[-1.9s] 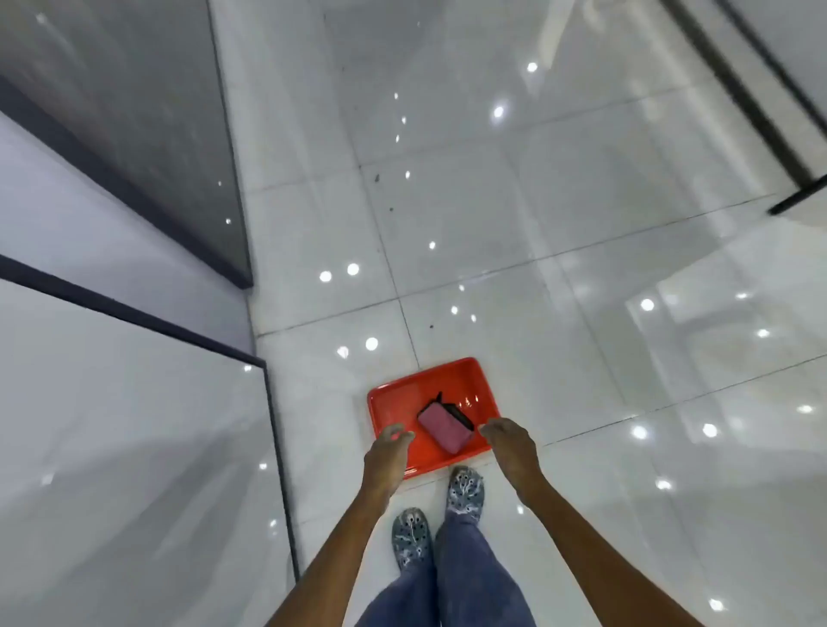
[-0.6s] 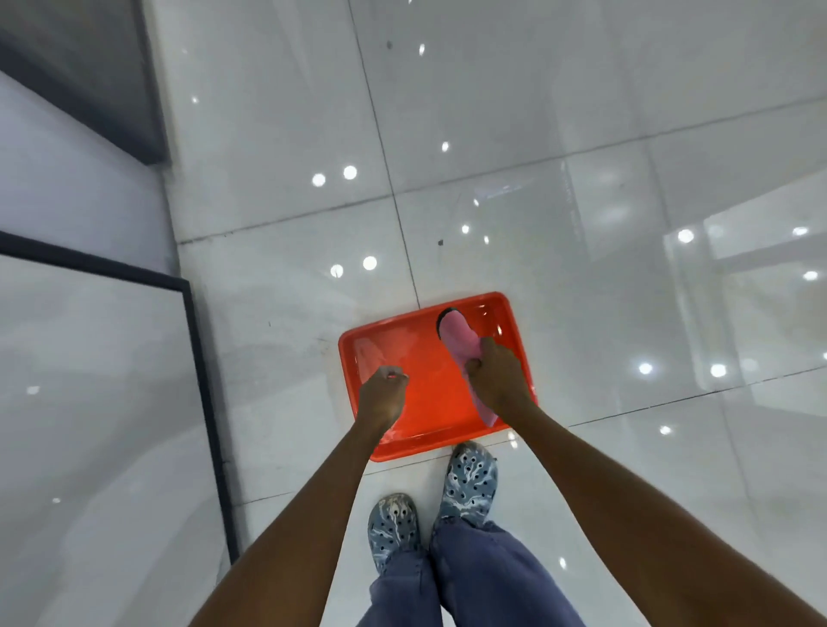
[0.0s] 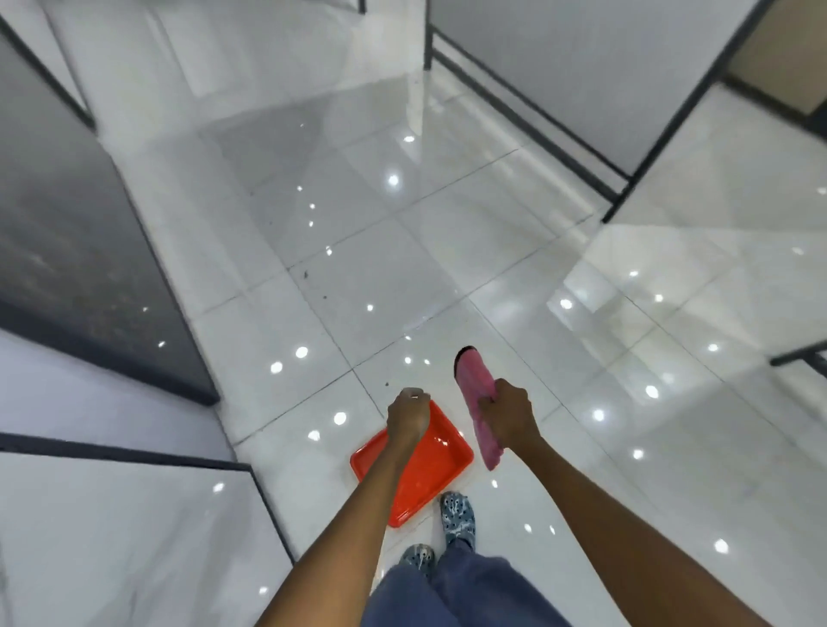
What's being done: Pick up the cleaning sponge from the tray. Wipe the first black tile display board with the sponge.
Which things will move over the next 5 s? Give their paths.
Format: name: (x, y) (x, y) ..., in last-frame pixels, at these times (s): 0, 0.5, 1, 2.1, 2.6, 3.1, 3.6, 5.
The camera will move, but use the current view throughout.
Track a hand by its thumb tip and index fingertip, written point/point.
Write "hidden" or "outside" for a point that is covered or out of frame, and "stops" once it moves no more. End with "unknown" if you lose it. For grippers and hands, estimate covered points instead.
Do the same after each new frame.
pink cleaning sponge cloth with dark trim: (479, 401) (730, 592) outside outside hidden hidden hidden hidden
left hand: (430, 399)/(434, 401) (650, 513)/(651, 519) outside outside outside unknown
right hand: (489, 402)/(491, 404) (740, 594)/(745, 600) outside outside unknown

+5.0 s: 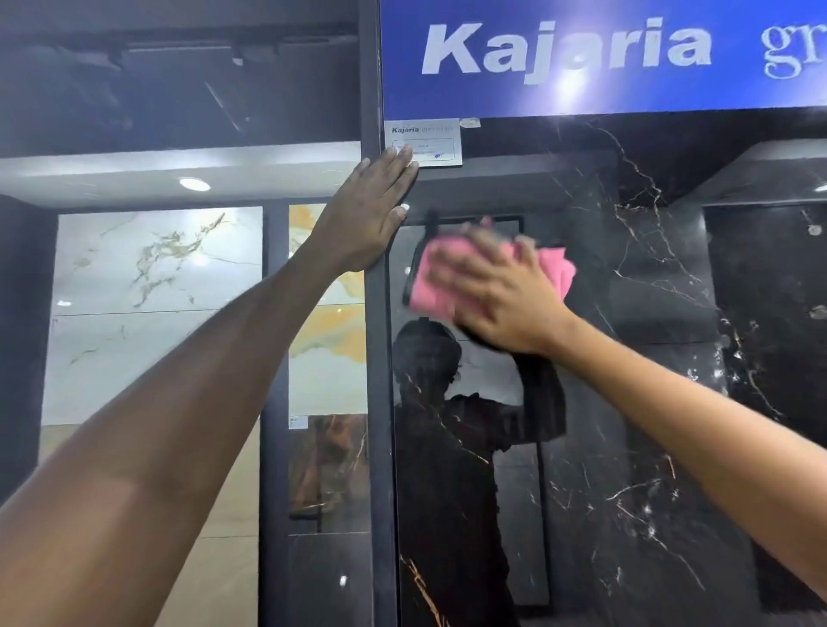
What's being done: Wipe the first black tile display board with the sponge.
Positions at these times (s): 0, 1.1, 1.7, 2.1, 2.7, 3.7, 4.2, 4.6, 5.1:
pink cleaning sponge cloth with dark trim: (488, 277) (587, 301) (489, 423) (500, 394) (571, 395) (558, 495) (554, 602) outside outside
left hand: (404, 207)/(410, 165) (422, 298)/(414, 250) (422, 299)/(415, 251) (422, 298)/(415, 250) (434, 421)/(423, 366) (434, 428)/(426, 376) (424, 565)/(424, 508) stops
right hand: (448, 303)/(425, 265) (537, 305)/(535, 266) (456, 463)/(429, 422) (460, 421)/(439, 379) (525, 418)/(519, 361) (517, 521)/(507, 463) outside outside outside

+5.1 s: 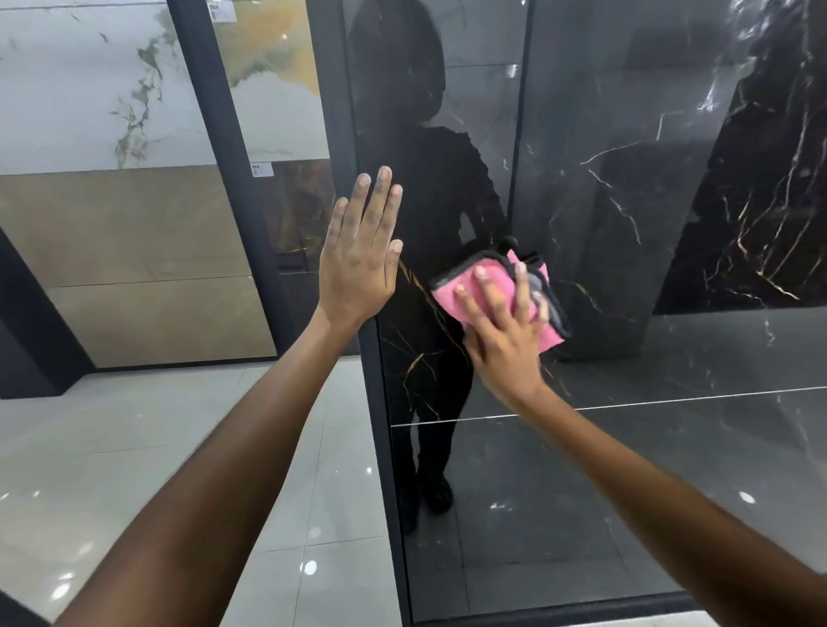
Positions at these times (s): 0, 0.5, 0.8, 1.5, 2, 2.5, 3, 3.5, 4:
pink cleaning sponge cloth with dark trim: (501, 301) (623, 241) (545, 403) (735, 223) (780, 92) (813, 25) outside outside outside
left hand: (387, 233)/(386, 182) (444, 258)/(427, 210) (448, 261)/(428, 215) (448, 261)/(429, 217) (477, 134)/(459, 71) (489, 95)/(466, 24) (495, 87)/(466, 23) outside outside
right hand: (471, 327)/(459, 291) (582, 285)/(600, 223) (553, 430)/(516, 387) (680, 233)/(742, 187) (726, 99)/(826, 12) (764, 18)/outside outside outside outside

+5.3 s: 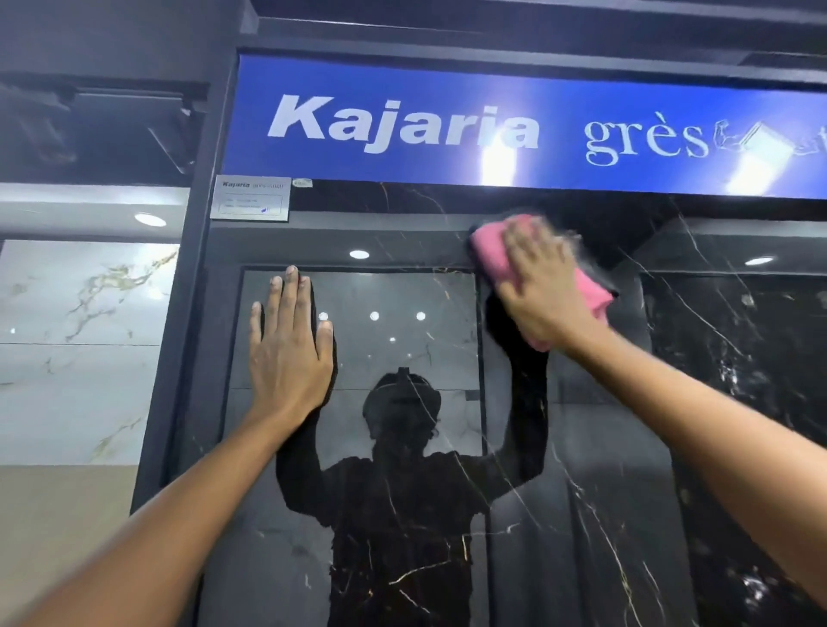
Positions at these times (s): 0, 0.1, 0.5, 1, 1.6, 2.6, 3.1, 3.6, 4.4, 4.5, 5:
pink cleaning sponge cloth with dark trim: (540, 275) (492, 373) (608, 232) (626, 272) (528, 386) (531, 444) (524, 447) (544, 542) (365, 526) outside outside
left hand: (322, 316)/(296, 274) (341, 305)/(311, 264) (386, 319)/(355, 277) (380, 318)/(353, 277) (377, 475)/(357, 420) (348, 573)/(328, 509) outside/(275, 571) outside/(282, 569) (240, 583)/(226, 519) (239, 581)/(226, 517) outside/(273, 592)
right hand: (490, 307)/(486, 252) (474, 415)/(436, 360) (571, 217)/(584, 181) (583, 287)/(580, 239) (498, 450)/(471, 394) (490, 492)/(474, 427) (488, 468)/(479, 408) (510, 560)/(486, 497) (350, 611)/(308, 555) outside outside

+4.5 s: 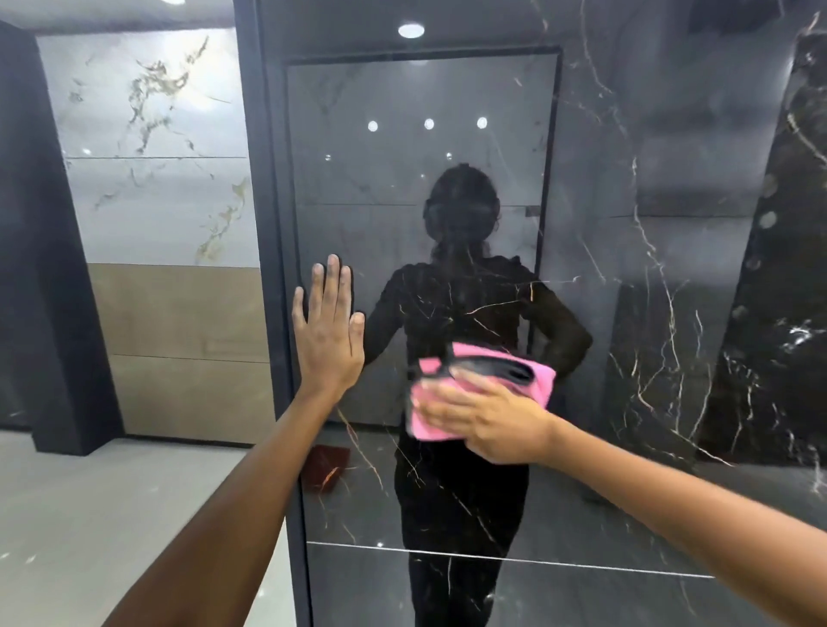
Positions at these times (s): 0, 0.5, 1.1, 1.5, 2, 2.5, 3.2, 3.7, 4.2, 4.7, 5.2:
pink cleaning sponge cloth with dark trim: (478, 393) (517, 445) (559, 503) (540, 438) (451, 386) (527, 420) (564, 542) (578, 562) (564, 479) (603, 445) (672, 339)
left hand: (350, 308)/(333, 264) (395, 359)/(377, 315) (422, 412)/(400, 373) (389, 417)/(373, 377) (347, 416)/(329, 379) (348, 418)/(328, 383) (485, 432)/(464, 394) (484, 435)/(462, 399) (488, 435)/(470, 401) (492, 426)/(480, 386) (513, 279)/(496, 235)
right hand: (467, 422)/(423, 397) (523, 492)/(471, 456) (564, 523)/(509, 496) (524, 479)/(491, 438) (431, 416)/(407, 369) (496, 470)/(474, 416) (549, 582)/(530, 516) (582, 544)/(643, 556) (529, 490)/(539, 440) (580, 461)/(589, 410) (636, 350)/(651, 285)

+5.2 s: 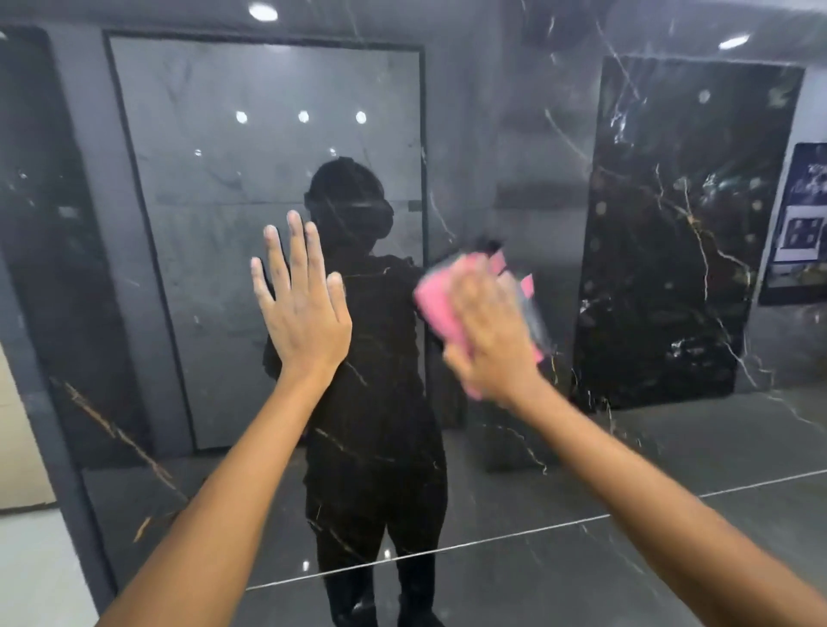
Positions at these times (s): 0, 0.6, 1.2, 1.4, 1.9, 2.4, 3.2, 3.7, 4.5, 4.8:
pink cleaning sponge cloth with dark trim: (479, 319) (448, 314) (550, 181) (653, 56) outside (549, 23) outside (562, 36) (677, 36) (624, 30)
left hand: (324, 274)/(296, 228) (324, 272)/(294, 226) (366, 83)/(343, 26) (376, 84)/(345, 19) (375, 85)/(345, 19) (375, 88)/(346, 17) (373, 88)/(346, 18) (412, 57)/(386, 16) (461, 95)/(431, 35) (458, 98)/(432, 36)
right hand: (454, 334)/(456, 270) (429, 349)/(393, 303) (526, 200)/(506, 148) (629, 42)/outside outside (512, 36)/outside outside (519, 78)/outside (662, 14)/outside (595, 53)/outside

